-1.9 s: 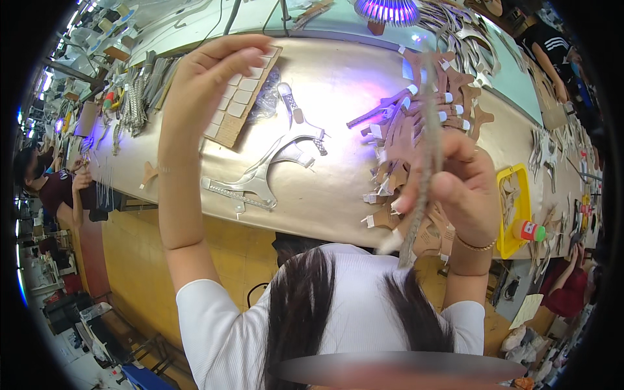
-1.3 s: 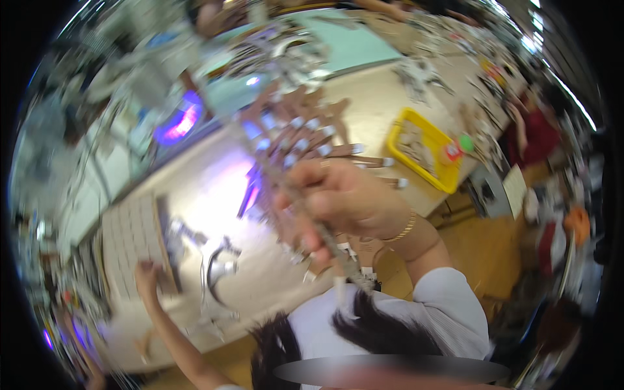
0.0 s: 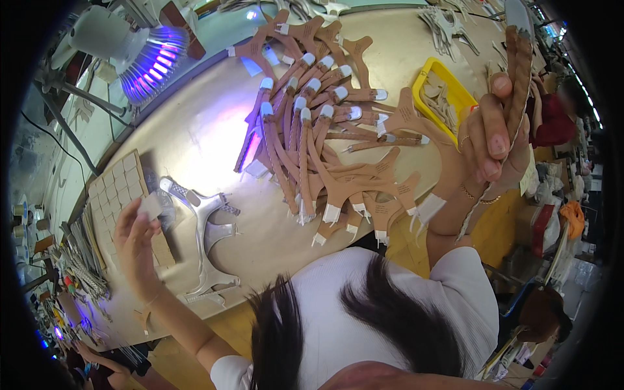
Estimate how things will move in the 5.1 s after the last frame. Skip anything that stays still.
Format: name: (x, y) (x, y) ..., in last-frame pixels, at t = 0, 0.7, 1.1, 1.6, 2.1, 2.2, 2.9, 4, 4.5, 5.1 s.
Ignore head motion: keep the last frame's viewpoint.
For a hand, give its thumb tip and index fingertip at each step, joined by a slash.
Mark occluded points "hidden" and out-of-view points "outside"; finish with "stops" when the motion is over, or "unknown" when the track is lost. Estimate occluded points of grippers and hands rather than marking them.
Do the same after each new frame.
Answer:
silver braided sandal upper with tan lining: (497, 161) (255, 171) (235, 157) (236, 152) (236, 155) (237, 155) (236, 158) stops
small beige patch: (151, 207) (191, 131) (190, 118) hidden hidden hidden hidden hidden (197, 109) (196, 108)
left hand: (141, 216)/(137, 198) (191, 136)/(197, 113) (185, 111)/(188, 97) (188, 99)/(193, 94) (188, 99)/(195, 92) (189, 100)/(195, 94) (190, 106)/(193, 96) (189, 103)/(196, 97) (200, 108)/(197, 98) (199, 109)/(197, 99)
right hand: (533, 120)/(484, 68) (235, 158)/(234, 150) (225, 152)/(224, 142) (226, 138)/(223, 130) (225, 140)/(225, 137) (225, 139)/(225, 138) (224, 142)/(228, 140) (225, 146)/(226, 140) (227, 149)/(227, 141) (228, 150)/(226, 143)

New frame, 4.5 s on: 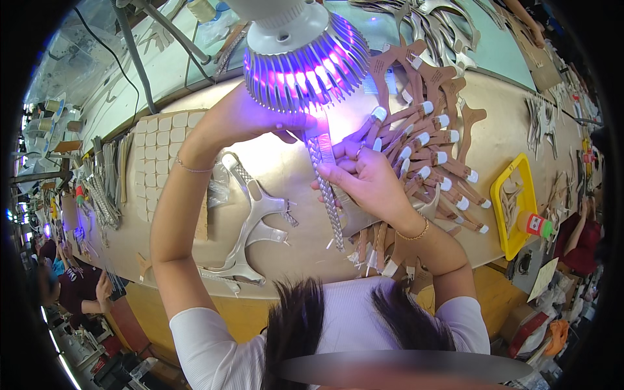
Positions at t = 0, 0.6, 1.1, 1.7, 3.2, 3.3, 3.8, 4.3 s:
silver braided sandal upper with tan lining: (330, 191) (330, 192) (330, 193) (330, 192) (331, 196) (331, 196) (321, 228) (239, 275)
small beige patch: (316, 122) (316, 121) (315, 122) (314, 119) (317, 122) (318, 125) (284, 157) (144, 291)
left hand: (320, 122)/(314, 103) (319, 123)/(315, 104) (321, 124)/(314, 109) (319, 136)/(322, 107) (326, 134)/(328, 127) (325, 142)/(325, 135) (300, 192)/(303, 165) (147, 299)/(150, 288)
right hand: (322, 171)/(322, 158) (323, 173)/(321, 160) (322, 172)/(320, 160) (321, 172)/(321, 161) (323, 178)/(324, 170) (324, 178)/(325, 169) (403, 178)/(403, 159) (450, 202)/(441, 187)

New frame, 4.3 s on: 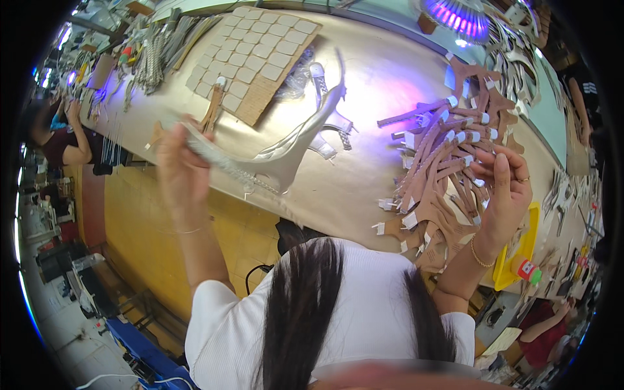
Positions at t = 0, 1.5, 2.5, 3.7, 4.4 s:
silver braided sandal upper with tan lining: (271, 168) (287, 144) (276, 157) stops
silver braided sandal upper with tan lining: (205, 127) (205, 127) (189, 134) (490, 263) (486, 255)
left hand: (170, 130)/(180, 122) (289, 144)/(276, 128) (213, 112)/(208, 110) (266, 65)/(266, 59) (262, 77)/(262, 72)
right hand: (502, 156)/(496, 148) (444, 146)/(438, 139) (448, 153)/(442, 146) (566, 291)/(565, 264) (526, 213)/(513, 201)

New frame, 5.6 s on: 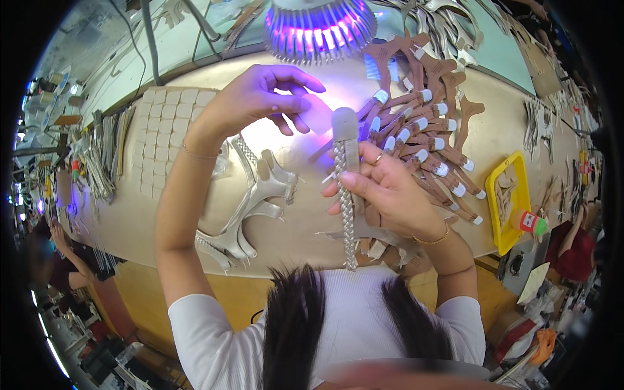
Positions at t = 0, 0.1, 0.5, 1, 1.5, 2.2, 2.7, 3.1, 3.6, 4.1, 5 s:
silver braided sandal upper with tan lining: (351, 200) (344, 191) (332, 159) (332, 163) (332, 162) (331, 165) stops
small beige patch: (316, 113) (320, 103) hidden hidden hidden (331, 92) (326, 96) stops
left hand: (309, 103)/(318, 92) (316, 93)/(321, 83) (307, 71)/(312, 56) (303, 80)/(301, 67) (307, 84)/(305, 67) (317, 87)/(314, 69) (314, 90)/(313, 71) (314, 89)/(315, 75) (311, 91)/(314, 75) (310, 88)/(313, 75) (322, 104)/(321, 84)
right hand: (344, 173)/(331, 153) (340, 163)/(327, 140) (332, 130)/(322, 124) (332, 129)/(326, 128) (331, 128)/(325, 132) (329, 130)/(322, 131) (323, 135)/(317, 136) (326, 133)/(319, 134) (326, 133)/(319, 134) (325, 134)/(318, 134) (322, 137)/(316, 137)

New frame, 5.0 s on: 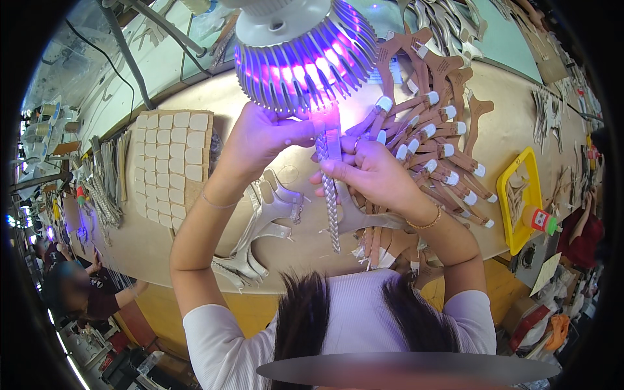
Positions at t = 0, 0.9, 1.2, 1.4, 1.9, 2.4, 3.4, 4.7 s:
silver braided sandal upper with tan lining: (331, 187) (328, 195) (327, 203) (313, 238) (238, 239) (235, 252) (246, 226) (246, 226)
small beige patch: (325, 118) (318, 124) (317, 159) (274, 240) (172, 264) (173, 265) hidden hidden
left hand: (320, 127)/(318, 101) (324, 130)/(325, 124) (329, 191)/(329, 175) (296, 284)/(299, 249) (176, 269)/(181, 258) (191, 263)/(186, 249) (200, 262)/(167, 269) (195, 174)/(184, 163)
right hand: (323, 163)/(317, 159) (321, 183)/(312, 179) (325, 220)/(323, 209) (379, 244)/(367, 223) (460, 255)/(445, 232) (456, 247)/(438, 225) (469, 235)/(454, 219) (440, 190)/(442, 173)

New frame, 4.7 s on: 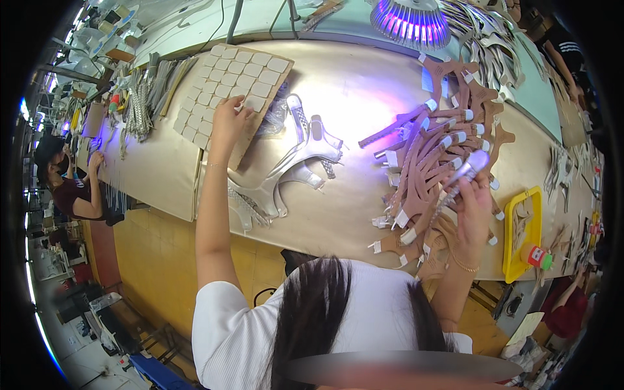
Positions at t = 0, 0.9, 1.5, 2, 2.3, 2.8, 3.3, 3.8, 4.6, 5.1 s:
silver braided sandal upper with tan lining: (444, 203) (512, 323) (530, 269) (432, 137) (420, 118) stops
small beige patch: hidden (246, 106) (299, 95) (378, 76) (381, 78) (384, 78) (383, 78) (383, 79) (387, 79) (390, 78)
left hand: (250, 109)/(243, 98) (234, 104)/(232, 103) (288, 89)/(292, 79) (375, 72)/(380, 64) (380, 72)/(384, 67) (376, 70)/(381, 63) (378, 71)/(384, 70) (377, 71)/(382, 70) (394, 75)/(391, 72) (397, 76)/(394, 75)
right hand: (463, 179)/(466, 169) (570, 300)/(567, 281) (554, 245)/(547, 221) (418, 111)/(408, 101) (413, 95)/(420, 89) (409, 96)/(417, 89) stops

